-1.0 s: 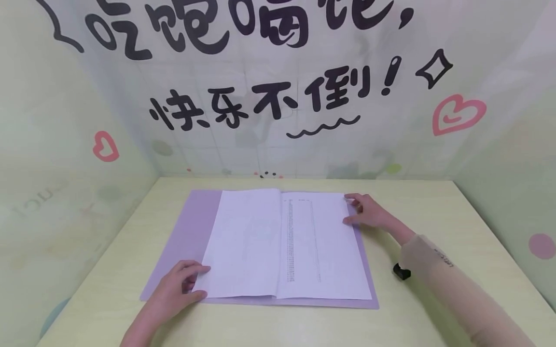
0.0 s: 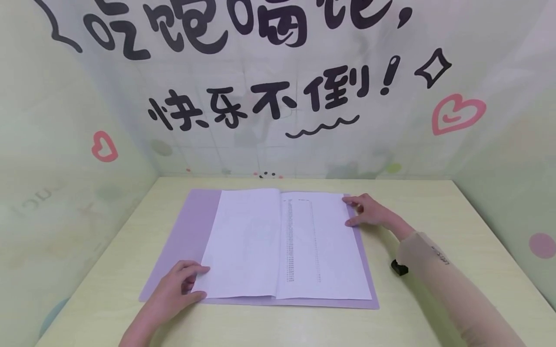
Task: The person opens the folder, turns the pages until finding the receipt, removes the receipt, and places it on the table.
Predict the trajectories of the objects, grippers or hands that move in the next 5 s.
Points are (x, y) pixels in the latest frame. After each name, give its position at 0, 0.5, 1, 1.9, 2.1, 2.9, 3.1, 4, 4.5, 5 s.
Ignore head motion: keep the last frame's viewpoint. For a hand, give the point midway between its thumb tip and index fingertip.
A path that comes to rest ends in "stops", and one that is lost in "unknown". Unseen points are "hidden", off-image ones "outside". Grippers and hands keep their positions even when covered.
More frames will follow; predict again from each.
white page with printed table: (321, 243) (321, 243) (320, 242) (321, 241) (321, 241) (320, 239) (320, 237) (307, 227) (294, 232) (268, 230)
right hand: (337, 211) (336, 211) (336, 212) (336, 212) (337, 214) (338, 201) (338, 196) (315, 171) (282, 161) (248, 168)

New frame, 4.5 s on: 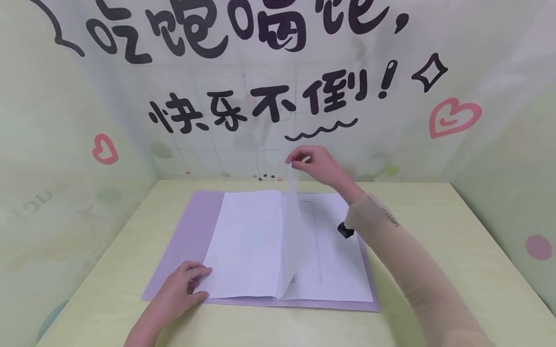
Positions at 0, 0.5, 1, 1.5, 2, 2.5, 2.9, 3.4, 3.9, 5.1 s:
white page with printed table: (293, 233) (267, 232) (243, 239) (241, 245) (243, 247) (243, 247) (244, 247) (245, 247) stops
left hand: (202, 283) (202, 283) (201, 285) (197, 279) (195, 273) (200, 280) stops
right hand: (282, 164) (248, 170) (228, 191) (221, 209) (220, 220) (221, 225) (219, 228) unknown

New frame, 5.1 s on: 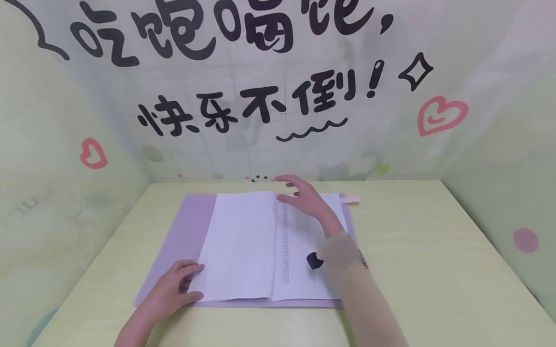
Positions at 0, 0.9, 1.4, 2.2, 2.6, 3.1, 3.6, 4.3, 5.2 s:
white page with printed table: (313, 244) (313, 244) (313, 244) (315, 245) (315, 244) (314, 244) (315, 242) (315, 238) (293, 233)
right hand: (268, 188) (321, 202) (329, 210) (328, 213) (327, 211) (329, 207) (331, 207) (332, 195) (285, 165)

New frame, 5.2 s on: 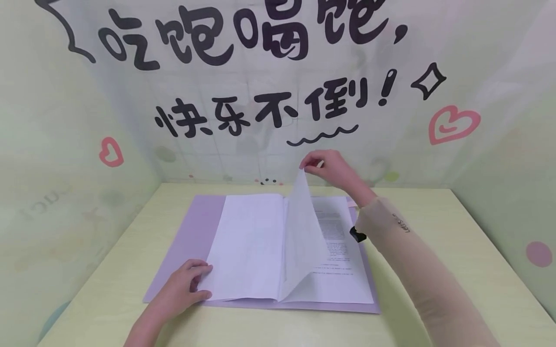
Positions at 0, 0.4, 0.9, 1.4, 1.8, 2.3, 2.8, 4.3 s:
white page with printed table: (303, 235) (290, 237) (269, 235) (247, 240) (244, 244) (242, 248) stops
right hand: (295, 169) (278, 166) (255, 175) (237, 187) (225, 203) (224, 218) (224, 226) (225, 230)

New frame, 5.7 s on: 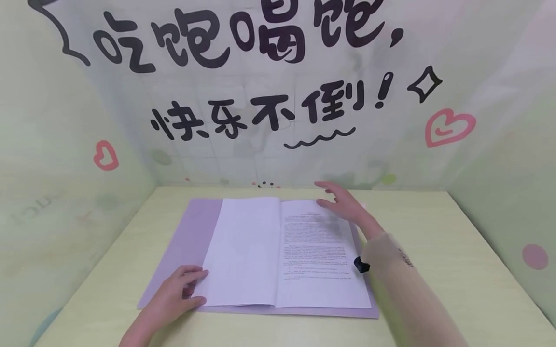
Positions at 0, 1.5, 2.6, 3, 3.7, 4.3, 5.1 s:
right hand: (308, 192) (335, 218) (335, 219) (335, 220) (334, 221) (334, 222) (337, 218)

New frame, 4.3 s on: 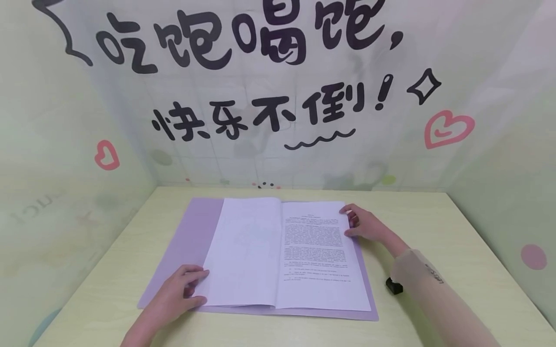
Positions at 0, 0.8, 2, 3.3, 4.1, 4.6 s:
white page with dense paragraphs: (321, 253) (322, 250) (318, 243) (281, 238) (245, 244) (239, 248)
right hand: (334, 222) (337, 219) (327, 189) (270, 170) (234, 189) (223, 206)

